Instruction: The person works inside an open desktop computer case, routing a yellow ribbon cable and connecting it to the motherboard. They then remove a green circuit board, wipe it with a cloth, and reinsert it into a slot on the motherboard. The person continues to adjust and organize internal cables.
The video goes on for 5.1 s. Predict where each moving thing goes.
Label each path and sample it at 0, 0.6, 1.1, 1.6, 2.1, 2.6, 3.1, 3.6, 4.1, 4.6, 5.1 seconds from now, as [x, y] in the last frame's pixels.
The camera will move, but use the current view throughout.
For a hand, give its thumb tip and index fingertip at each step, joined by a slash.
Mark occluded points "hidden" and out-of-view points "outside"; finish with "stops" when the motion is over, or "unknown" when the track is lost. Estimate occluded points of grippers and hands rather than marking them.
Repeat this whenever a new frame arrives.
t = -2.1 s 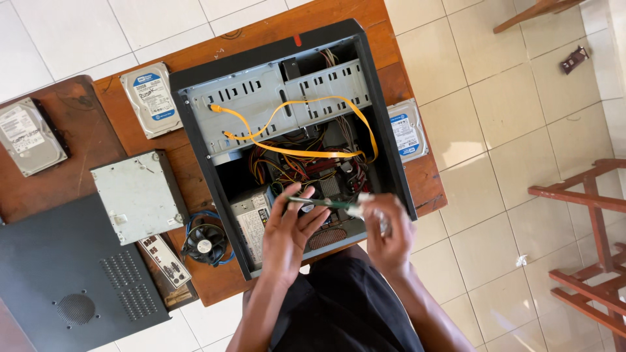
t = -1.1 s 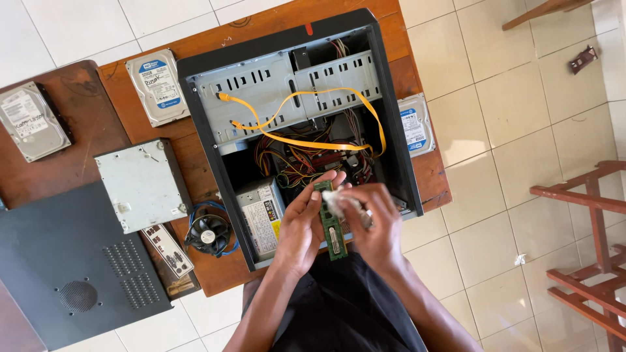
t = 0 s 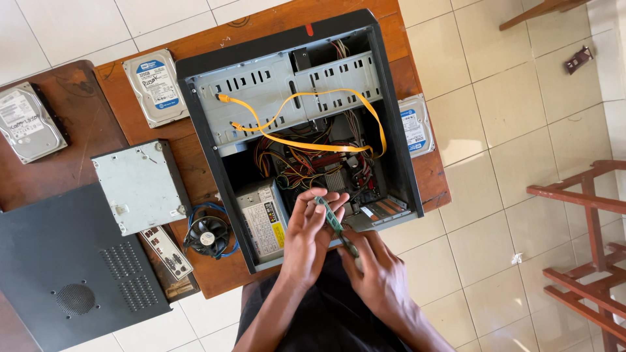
green RAM stick: [334, 222] [366, 169] [353, 158] [365, 162] [379, 167] [368, 167] [362, 166] [371, 167] [383, 177] [389, 178] [331, 156]
crumpled white tissue: [354, 256] hidden hidden hidden [405, 183] [385, 178] [370, 173] [375, 175] [391, 187] [396, 190] hidden
bundle of multicolored power wires: [288, 163] [273, 147] [274, 146] [267, 148] [269, 149] [270, 151] [269, 145] [268, 142] [272, 157] [271, 153] [267, 149]
left hand: [324, 207]/[325, 196] [304, 171]/[312, 172] [282, 177]/[293, 175] [295, 189]/[295, 183] [289, 192]/[295, 186] [293, 195]/[289, 192] [295, 184]/[296, 175] [292, 172]/[300, 166] [299, 215]/[299, 203] [300, 201]/[291, 199] [315, 185]/[301, 172]
right hand: [343, 248]/[345, 233] [393, 178]/[388, 175] [374, 167]/[369, 163] [379, 171]/[378, 163] [380, 172]/[380, 165] [361, 170]/[359, 166] [350, 168]/[349, 166] [356, 167]/[356, 165] [368, 177]/[369, 175] [374, 176]/[373, 175] [342, 160]/[335, 156]

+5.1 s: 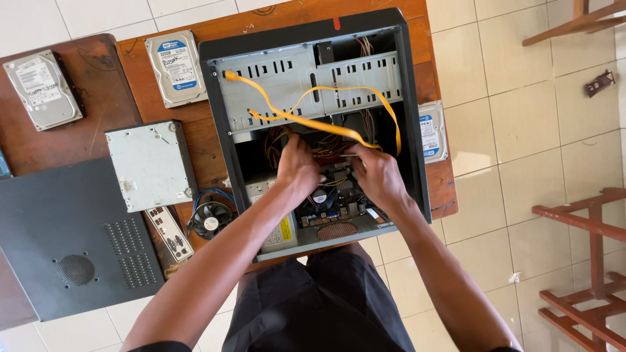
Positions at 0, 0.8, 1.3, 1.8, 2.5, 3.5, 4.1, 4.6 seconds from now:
green RAM stick: [342, 156] [332, 150] [324, 152] [320, 156] [318, 154] [314, 155] [320, 152] [327, 153]
left hand: [323, 183]/[310, 169] [312, 187]/[292, 167] [298, 184]/[283, 181] [290, 185]/[290, 167] [287, 188]/[288, 169] [276, 183]/[283, 164] [279, 181]/[287, 161] unknown

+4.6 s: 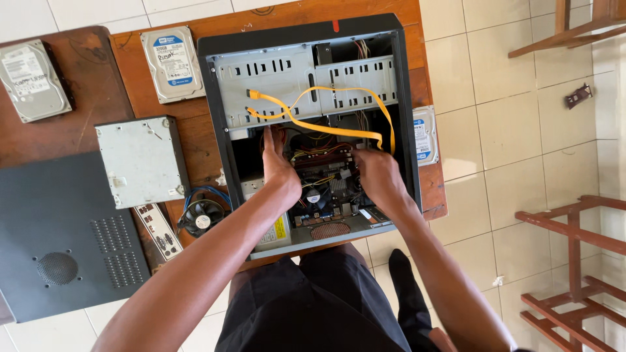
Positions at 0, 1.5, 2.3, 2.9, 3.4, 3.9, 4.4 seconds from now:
right hand: [360, 162]/[351, 160] [355, 168]/[352, 156] [358, 166]/[352, 155] [337, 166]/[321, 157] [300, 160]/[304, 168] [295, 161]/[299, 160] [294, 166]/[301, 162]

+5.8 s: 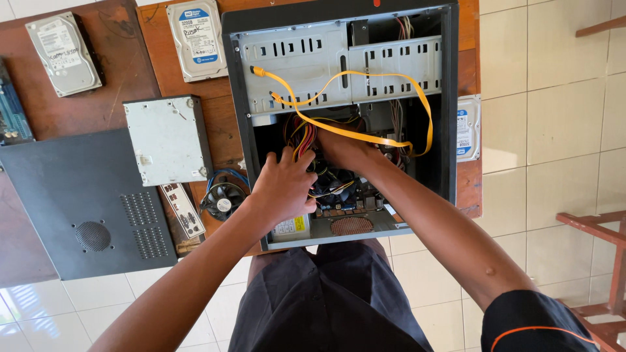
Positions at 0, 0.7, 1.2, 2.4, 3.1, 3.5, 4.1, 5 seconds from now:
green RAM stick: hidden hidden hidden [342, 144] [347, 146] [346, 144] [348, 141] [415, 215]
left hand: [311, 201]/[308, 181] [310, 200]/[310, 181] [310, 201]/[310, 182] [317, 194]/[306, 179] [321, 195]/[307, 181] [321, 194]/[308, 179] [314, 197]/[307, 181] [329, 190]/[322, 178]
right hand: [320, 145]/[323, 150] [324, 161]/[325, 158] [324, 154]/[324, 153] [371, 144]/[376, 145] [383, 158]/[379, 155] [381, 156]/[383, 159] [384, 157]/[375, 151] [460, 253]/[457, 254]

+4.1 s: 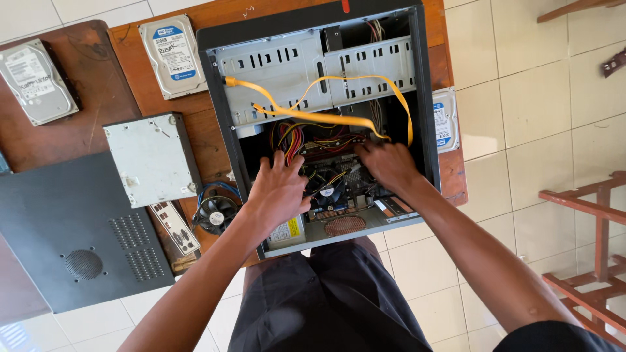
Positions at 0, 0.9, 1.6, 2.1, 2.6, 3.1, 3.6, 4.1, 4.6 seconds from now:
green RAM stick: [332, 144] [401, 211] [330, 235] [385, 234] [398, 234] [386, 246] [351, 239] [380, 260] [351, 220]
crumpled white tissue: hidden [454, 275] [398, 285] [390, 228] [384, 208] [374, 211] [375, 266] [421, 235] [371, 244]
bundle of multicolored power wires: [291, 142] [289, 145] [295, 161] stops
left hand: [305, 202]/[296, 187] [318, 194]/[310, 183] [326, 249]/[329, 239] [383, 239]/[390, 222] [395, 241]/[409, 241] [378, 254]/[390, 258] [355, 257]/[368, 242] [371, 266]/[377, 277] [349, 234]/[356, 240]
right hand: [368, 156]/[359, 151] [447, 242]/[445, 243] [409, 301]/[405, 272] [409, 243]/[408, 232] [397, 229]/[396, 217] [384, 231]/[382, 222] [381, 277]/[382, 273] [410, 247]/[416, 244] [375, 257]/[370, 253]

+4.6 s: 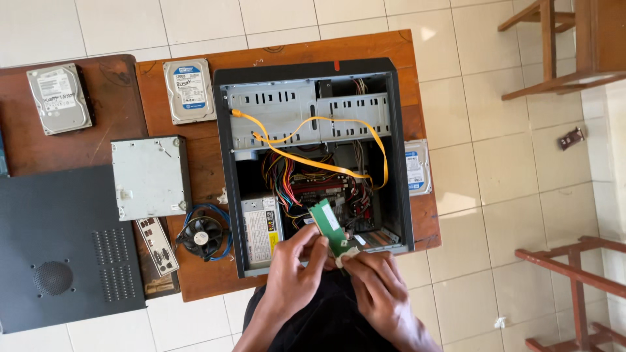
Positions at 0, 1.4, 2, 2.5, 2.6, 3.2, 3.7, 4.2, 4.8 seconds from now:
green RAM stick: [331, 229] [322, 234] [320, 236] [279, 228] [284, 230] [343, 225] [314, 181] [309, 180] [307, 179]
crumpled white tissue: [347, 256] [346, 251] [351, 262] hidden hidden hidden [413, 218] stops
left hand: [328, 241]/[334, 248] [314, 237]/[324, 254] [310, 239]/[325, 227] [260, 228]/[266, 220] [267, 231]/[264, 225] [334, 229]/[335, 215] [303, 224]/[288, 210] [300, 220]/[289, 211] [297, 220]/[288, 211]
right hand: [350, 266]/[345, 260] [348, 260]/[345, 252] [354, 268]/[352, 263] [412, 216]/[411, 211] [409, 222]/[407, 209] [362, 233]/[359, 226] [334, 196]/[326, 192] [328, 190]/[322, 186] [326, 189]/[319, 187]

